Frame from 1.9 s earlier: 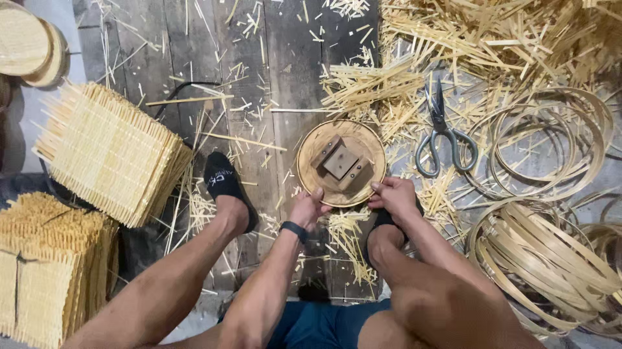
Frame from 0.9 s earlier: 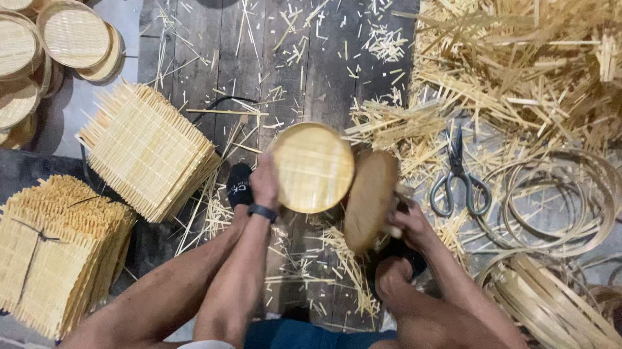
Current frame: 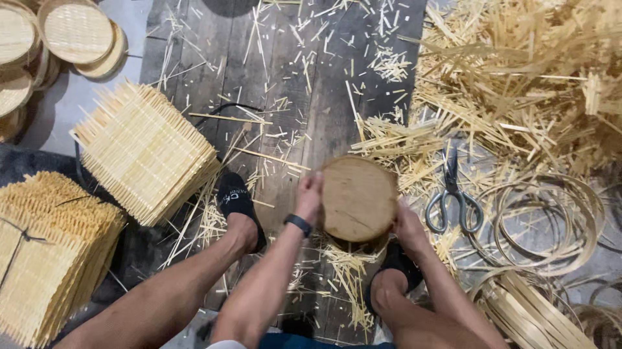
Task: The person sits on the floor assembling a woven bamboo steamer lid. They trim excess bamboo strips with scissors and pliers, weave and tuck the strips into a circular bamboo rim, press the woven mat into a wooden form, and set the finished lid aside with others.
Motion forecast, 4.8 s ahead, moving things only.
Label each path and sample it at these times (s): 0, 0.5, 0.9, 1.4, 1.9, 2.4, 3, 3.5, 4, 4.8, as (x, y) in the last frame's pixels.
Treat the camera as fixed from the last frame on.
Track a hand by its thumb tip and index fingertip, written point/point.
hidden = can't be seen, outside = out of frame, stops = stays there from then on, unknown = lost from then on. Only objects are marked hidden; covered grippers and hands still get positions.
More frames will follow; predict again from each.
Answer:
round wooden form with handle: (358, 199) (336, 186) (336, 186) (336, 186) (336, 186) hidden hidden hidden hidden hidden
woven bamboo mat: hidden (156, 142) (146, 137) (161, 133) (254, 91) (341, 187) (341, 183) (342, 183) (352, 189) (352, 189)
thin bamboo rim hoop: hidden hidden hidden hidden hidden hidden hidden (555, 223) (565, 228) (426, 334)
bunch of bamboo offcuts: (398, 142) (426, 144) hidden hidden hidden hidden hidden hidden hidden hidden
left hand: (319, 171)/(322, 173) (227, 172)/(197, 145) (188, 179)/(165, 168) (160, 164)/(162, 161) (236, 166)/(241, 152) (310, 195)/(291, 183) (298, 186)/(294, 185) (302, 181)/(279, 165) (286, 159)/(256, 139) (382, 230)/(387, 241)
right hand: (397, 201)/(385, 212) (404, 176)/(381, 148) (528, 200)/(515, 171) (431, 230)/(439, 206) (407, 215)/(403, 205) (373, 196)/(377, 191) (377, 193)/(386, 192) (508, 201)/(521, 209) (563, 253)/(573, 246) (419, 268)/(437, 252)

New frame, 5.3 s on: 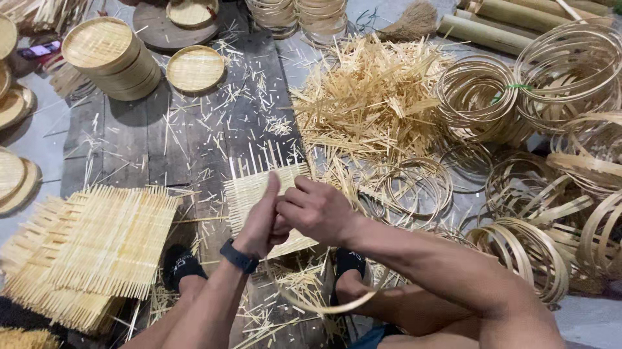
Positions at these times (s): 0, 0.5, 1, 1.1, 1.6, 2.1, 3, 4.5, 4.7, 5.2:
woven bamboo mat: (267, 208) (267, 208) (267, 208) (267, 208) (267, 208) (272, 203) (272, 205) (272, 204) (276, 209) (288, 185)
thin bamboo rim hoop: (326, 260) (279, 193) (282, 210) (281, 210) (277, 205) (276, 209) (277, 210) (278, 213) (280, 217) (289, 192)
left hand: (268, 175)/(274, 215) (209, 176)/(231, 176) (238, 165)/(233, 183) (236, 167)/(232, 185) (238, 201)/(234, 198) (240, 216)/(235, 213) (243, 219)/(238, 216) (265, 181)/(263, 189) (266, 183)/(261, 193) (277, 201)/(272, 187)
right hand: (280, 218)/(288, 208) (320, 138)/(308, 147) (304, 160)/(325, 179) (304, 159)/(322, 179) (307, 187)/(309, 184) (307, 195)/(310, 192) (308, 193)/(310, 192) (279, 178)/(278, 180) (282, 179)/(281, 186) (383, 209)/(386, 210)

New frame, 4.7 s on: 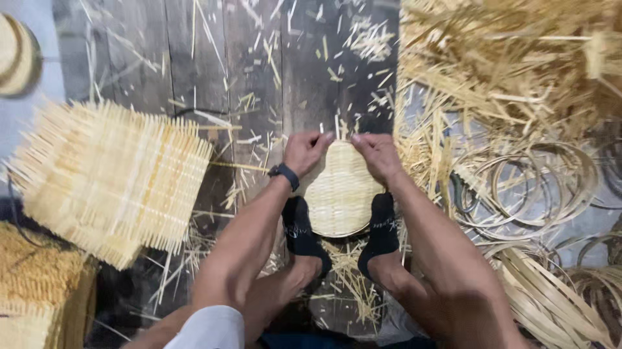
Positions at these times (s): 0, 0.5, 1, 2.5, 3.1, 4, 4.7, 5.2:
round wooden form with handle: hidden (357, 193) (338, 209) outside outside hidden (341, 187) (341, 184)
woven bamboo mat: (339, 189) (373, 191) (347, 210) outside outside hidden (346, 193) (343, 189)
thin bamboo rim hoop: (339, 188) (367, 183) (338, 212) outside outside hidden (339, 188) (337, 186)
large metal scissors: (461, 200) (461, 200) (461, 200) (461, 200) (461, 200) (461, 200) (461, 200) (453, 185)
left hand: (330, 135)/(320, 144) (345, 189)/(344, 172) (341, 225)/(328, 199) outside outside unknown
right hand: (354, 138)/(349, 144) (491, 237)/(491, 233) (434, 210)/(438, 204) (484, 278)/(467, 272) (485, 316)/(470, 314) (478, 261)/(469, 254) (489, 219)/(490, 220) (442, 209)/(462, 191)

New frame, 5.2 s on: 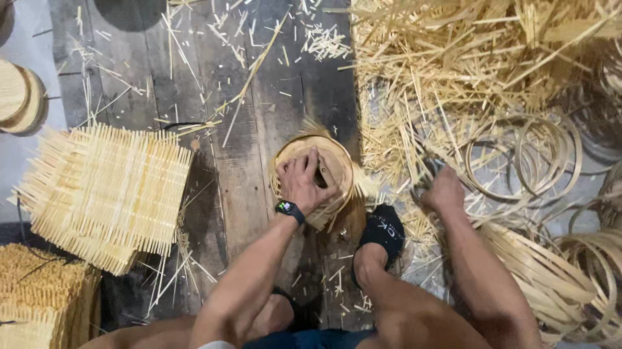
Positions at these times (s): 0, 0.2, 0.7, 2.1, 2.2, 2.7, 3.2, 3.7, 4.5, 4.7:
round wooden form with handle: (316, 174) (320, 171) (316, 172) (336, 183) (332, 181) (330, 180) (337, 182) (334, 187) (327, 181) (328, 183)
woven bamboo mat: (315, 176) (319, 173) (316, 176) (332, 186) (328, 184) (326, 177) (332, 179) (330, 185) stops
thin bamboo rim hoop: (313, 176) (317, 169) (314, 173) (332, 183) (329, 181) (328, 180) (333, 182) (331, 186) stops
large metal scissors: (428, 167) (425, 195) (416, 196) (381, 164) (389, 165) (386, 162) (382, 158) (377, 161) (383, 161) (371, 160)
left hand: (336, 189)/(314, 145) (339, 198)/(322, 147) (336, 194)/(324, 162) (345, 205)/(347, 172) (339, 208)/(349, 178) (351, 189)/(306, 155) (353, 203)/(324, 152) (341, 212)/(337, 156) (351, 192)/(332, 154) (347, 200)/(334, 155)
right hand: (426, 194)/(443, 175) (414, 217)/(422, 213) (376, 208)/(380, 203) (397, 175)/(409, 170) (403, 173)/(413, 167) (395, 177)/(412, 164) (394, 170)/(409, 156) (388, 175)/(406, 155) (389, 170)/(407, 162) (384, 169)/(398, 164)

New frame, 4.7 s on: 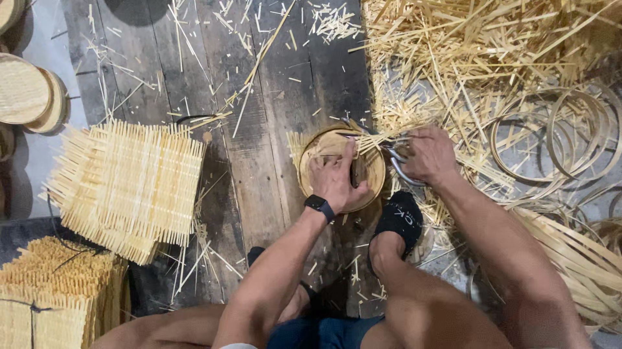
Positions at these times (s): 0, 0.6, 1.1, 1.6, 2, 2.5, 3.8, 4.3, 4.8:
round wooden form with handle: (342, 170) (338, 171) (336, 172) (338, 176) (339, 176) (335, 177) (343, 186) (342, 175) (351, 170)
woven bamboo mat: (340, 170) (343, 167) (338, 165) (343, 168) (341, 172) (342, 169) (336, 186) (326, 176) (292, 174)
thin bamboo rim hoop: (341, 170) (343, 168) (338, 165) (343, 168) (341, 172) (342, 169) (336, 186) (326, 176) (292, 176)
large metal scissors: (387, 144) (400, 153) (395, 145) (378, 146) (383, 144) (454, 93) (428, 127) stops
left hand: (362, 187)/(347, 140) (360, 180)/(318, 139) (353, 191)/(342, 142) (345, 208)/(364, 163) (344, 186)/(362, 159) (345, 196)/(355, 165) (309, 175)/(305, 172) (324, 204)/(329, 198) (317, 194)/(315, 173)
right hand: (401, 153)/(416, 147) (412, 164)/(426, 150) (401, 155)/(413, 136) (403, 157)/(408, 142) (412, 159)/(420, 153) (441, 109)/(466, 116) (383, 184)/(384, 184) (378, 190)/(375, 197) (360, 185)/(382, 151)

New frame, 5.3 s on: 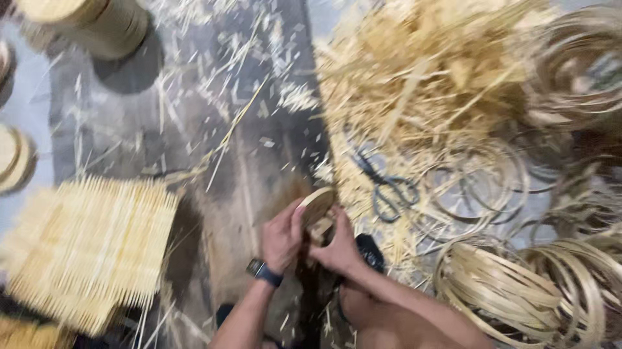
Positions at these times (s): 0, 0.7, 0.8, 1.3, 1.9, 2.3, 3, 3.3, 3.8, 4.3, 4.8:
round wooden form with handle: (319, 219) (346, 213) (355, 210) (342, 211) (295, 207) (295, 208) hidden hidden hidden hidden hidden
woven bamboo mat: (313, 204) (268, 209) (278, 216) (165, 24) (165, 24) (165, 24) (165, 24) (165, 24) (165, 24) (165, 24) hidden
thin bamboo rim hoop: (313, 204) (268, 209) (278, 216) (165, 24) (165, 24) (165, 24) (165, 24) (165, 24) (165, 24) (165, 24) hidden
woven bamboo mat: (109, 239) (109, 239) (109, 239) (109, 239) (102, 228) (53, 201) (294, 214) (289, 223) (299, 230) stops
thin bamboo rim hoop: hidden hidden hidden hidden hidden hidden hidden hidden (506, 173) (333, 272) (304, 252)
left hand: (299, 210)/(299, 200) (245, 212)/(252, 207) (264, 232)/(273, 226) (308, 195)/(316, 201) (178, 223)/(151, 208) (129, 224)/(118, 206) (258, 226)/(256, 220) (248, 240)/(243, 236) (237, 221)/(201, 207) (243, 221)/(274, 225) (231, 206)/(252, 220)
right hand: (307, 243)/(335, 204) (376, 221)/(360, 198) (387, 221)/(377, 192) (371, 218)/(354, 197) (337, 218)/(334, 219) (349, 207)/(341, 210) (339, 211)/(341, 202) (363, 207)/(367, 198) (484, 200)/(478, 197) (405, 220)/(390, 219) (335, 205)/(334, 192)

